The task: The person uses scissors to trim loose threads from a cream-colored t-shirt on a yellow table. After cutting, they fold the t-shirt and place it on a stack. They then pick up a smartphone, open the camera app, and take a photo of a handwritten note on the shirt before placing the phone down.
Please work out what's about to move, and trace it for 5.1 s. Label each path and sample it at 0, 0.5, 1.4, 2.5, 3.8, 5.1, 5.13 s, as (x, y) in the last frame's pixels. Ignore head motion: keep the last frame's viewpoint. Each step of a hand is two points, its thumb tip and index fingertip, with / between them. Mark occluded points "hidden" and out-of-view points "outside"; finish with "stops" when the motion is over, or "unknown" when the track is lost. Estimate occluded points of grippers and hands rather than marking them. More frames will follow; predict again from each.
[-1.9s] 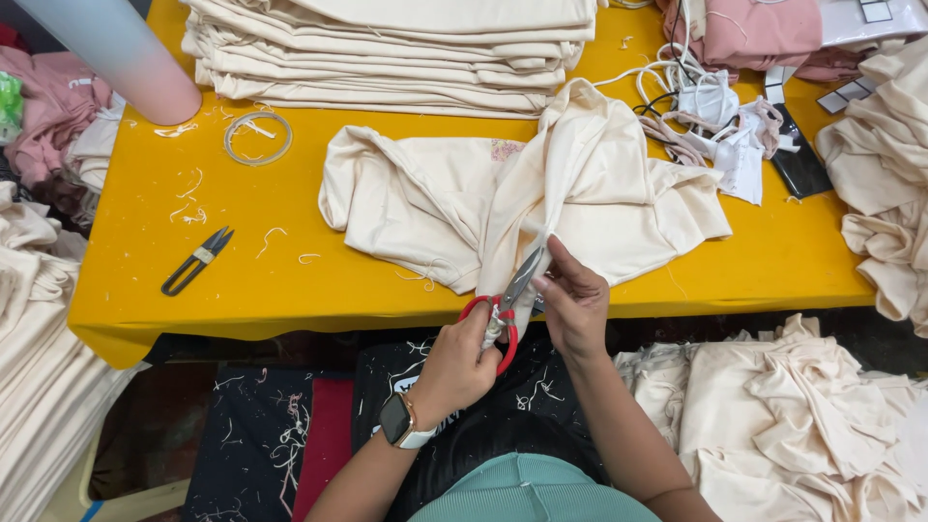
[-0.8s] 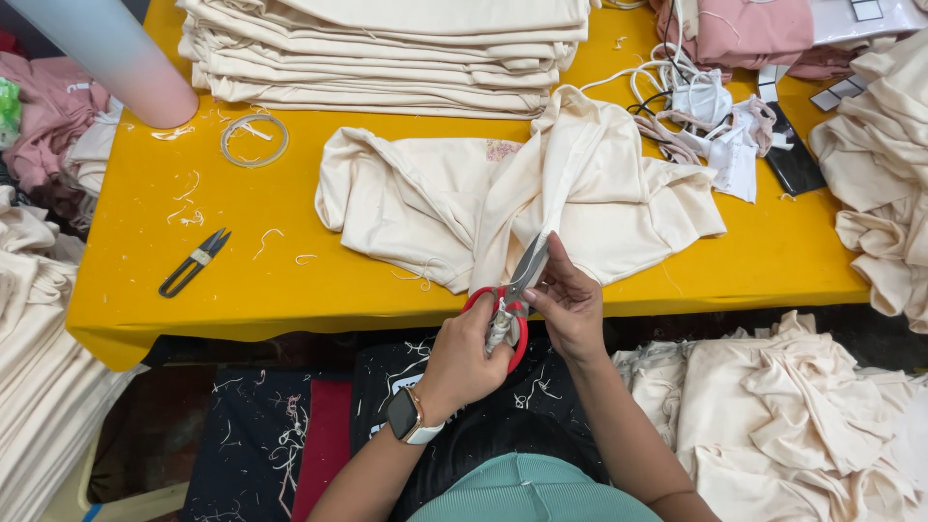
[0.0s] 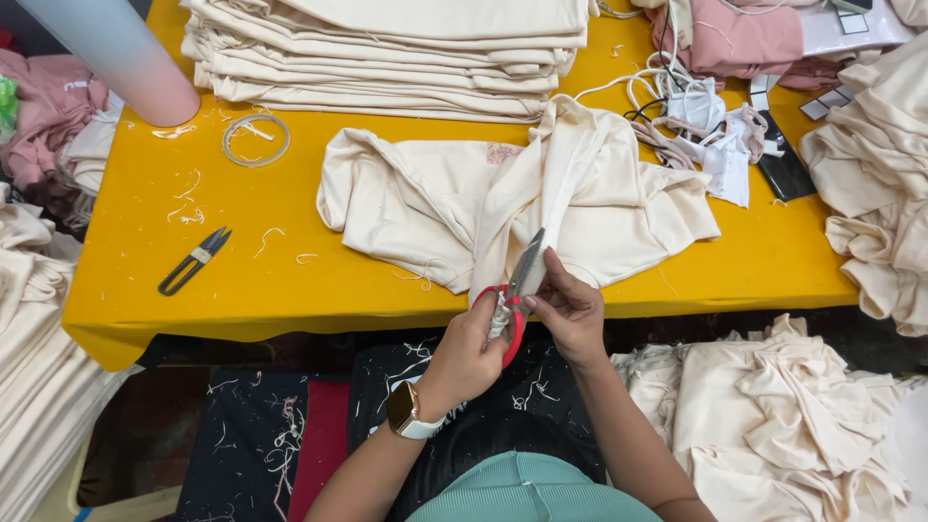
red-handled scissors: (510, 297) (501, 297) (509, 320) (505, 320) (488, 303) (330, 299) (327, 298)
cream t-shirt: (515, 206) (515, 203) (514, 205) (514, 207) (512, 209) (501, 231) (501, 231)
left hand: (503, 335)/(512, 307) (510, 322)/(500, 303) (493, 368)/(499, 333) (491, 363)/(498, 333) (499, 339)/(497, 305) (374, 333)/(360, 315) (370, 330)/(357, 312)
right hand: (527, 304)/(551, 254) (533, 296)/(537, 268) (542, 300)/(565, 250) (545, 293)/(567, 253) (526, 303)/(554, 245) (588, 206)/(590, 178) (585, 205)/(587, 179)

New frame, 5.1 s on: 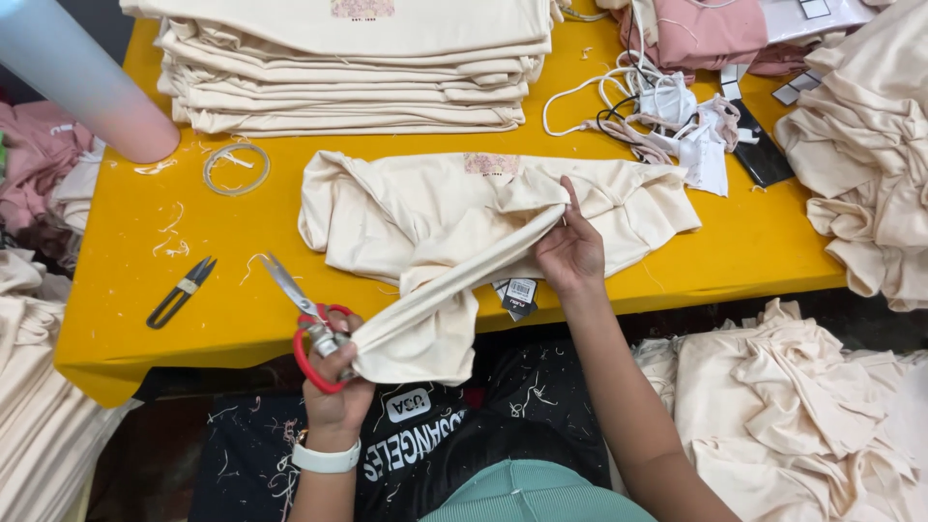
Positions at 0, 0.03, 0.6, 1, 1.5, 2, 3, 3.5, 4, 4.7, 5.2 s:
red-handled scissors: (312, 319) (309, 318) (312, 319) (289, 317) (363, 352) (387, 336) (491, 329) (495, 324) (495, 322) (493, 327) (497, 320)
left hand: (357, 349)/(343, 332) (353, 346)/(339, 330) (356, 339)/(338, 327) (329, 335)/(316, 323) (396, 389)/(387, 373) (419, 363)/(393, 342) (477, 371)/(477, 339) (483, 363)/(484, 328) (483, 359)/(480, 331) (480, 365)/(482, 333) (488, 363)/(493, 331)
right hand: (564, 208)/(566, 179) (562, 207)/(563, 181) (558, 245)/(561, 216) (613, 200)/(589, 189) (626, 176)/(598, 146) (509, 271)/(512, 237) (522, 302)/(545, 250) (526, 293)/(547, 243) (529, 289)/(551, 240) stops

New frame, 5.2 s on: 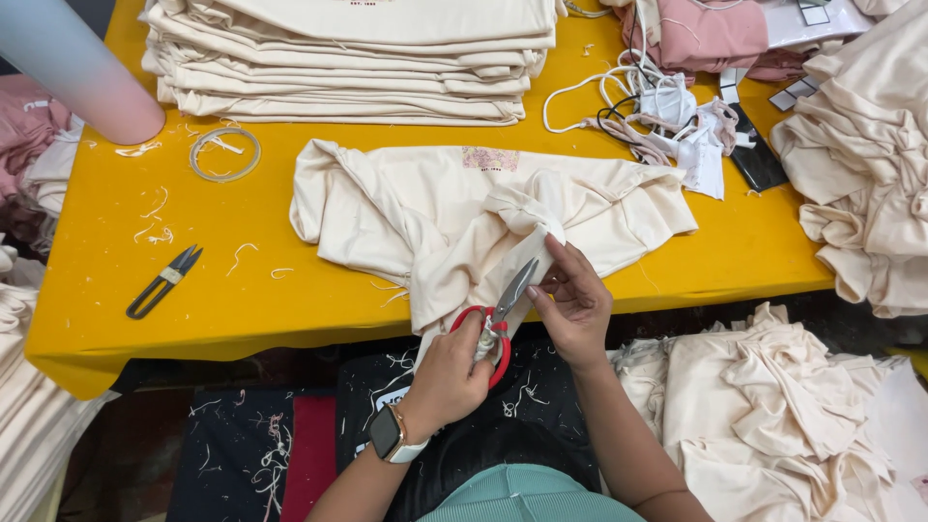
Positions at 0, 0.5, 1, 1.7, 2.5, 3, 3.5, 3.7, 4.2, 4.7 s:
left hand: (484, 362)/(489, 330) (488, 359)/(490, 325) (491, 357)/(499, 333) (492, 352)/(499, 328) (495, 348)/(503, 315) (485, 351)/(492, 326) stops
right hand: (530, 287)/(556, 239) (535, 284)/(562, 235) (548, 275)/(565, 240) (540, 283)/(571, 233) (541, 284)/(575, 231) (544, 279)/(568, 240) (536, 287)/(572, 231) (535, 291)/(569, 238) (530, 295)/(564, 237) (542, 283)/(569, 237)

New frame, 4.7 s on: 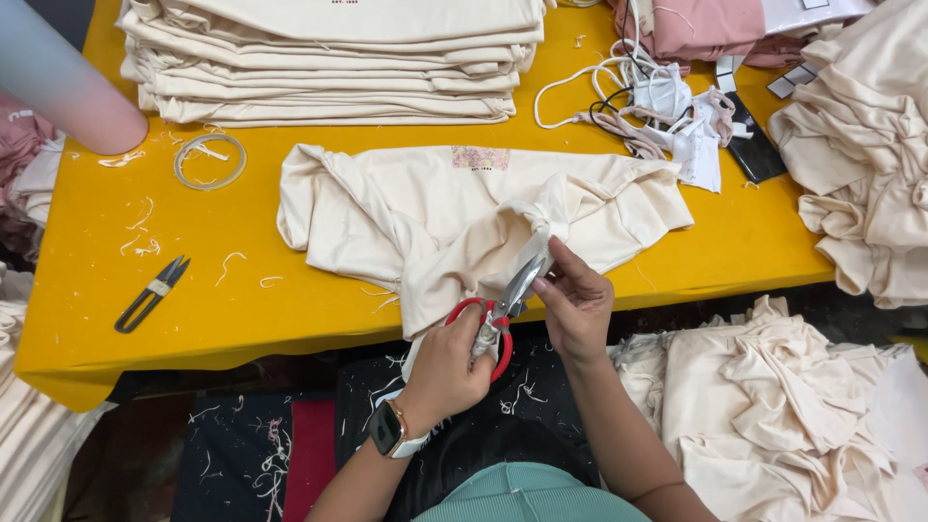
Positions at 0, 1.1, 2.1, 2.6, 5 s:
red-handled scissors: (496, 316) (503, 304) (506, 298) (210, 279) (148, 241)
cream t-shirt: (476, 222) (476, 220) (472, 222) (523, 243) hidden
left hand: (484, 354)/(487, 326) (491, 346)/(491, 320) (496, 338)/(503, 305) (214, 284)/(203, 290) unknown
right hand: (534, 285)/(561, 238) (535, 278)/(565, 230) (531, 284)/(563, 236) (777, 251)/(790, 233) unknown

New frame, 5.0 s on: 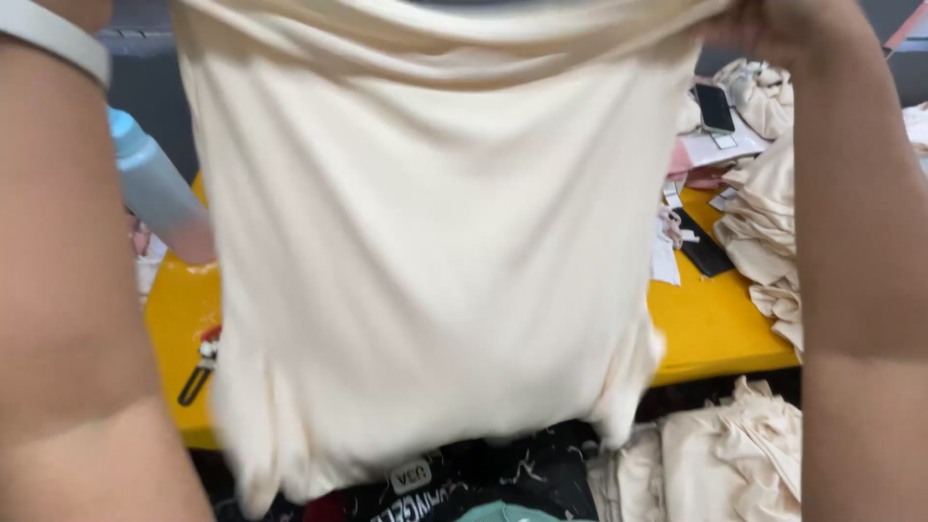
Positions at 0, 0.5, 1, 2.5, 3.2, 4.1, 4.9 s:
cream t-shirt: hidden (453, 36) (453, 231) (459, 295) (455, 299) (481, 305) (479, 300)

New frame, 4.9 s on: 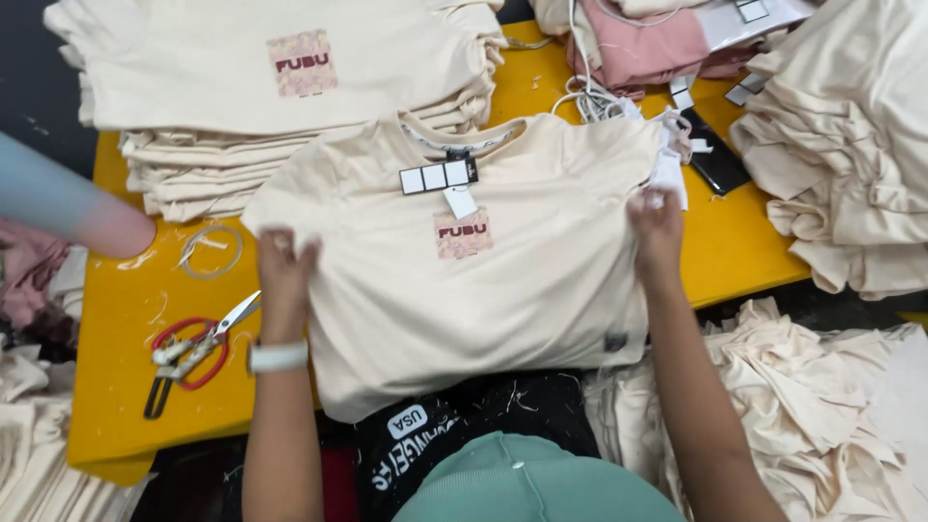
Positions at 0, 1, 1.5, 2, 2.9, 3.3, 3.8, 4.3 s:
cream t-shirt: (464, 268) (476, 179) (465, 200) (454, 221) (440, 233) (447, 231) (420, 224) (435, 293)
left hand: (314, 243)/(292, 239) (159, 201)/(135, 194) unknown
right hand: (633, 204)/(647, 196) (793, 138)/(811, 110) unknown

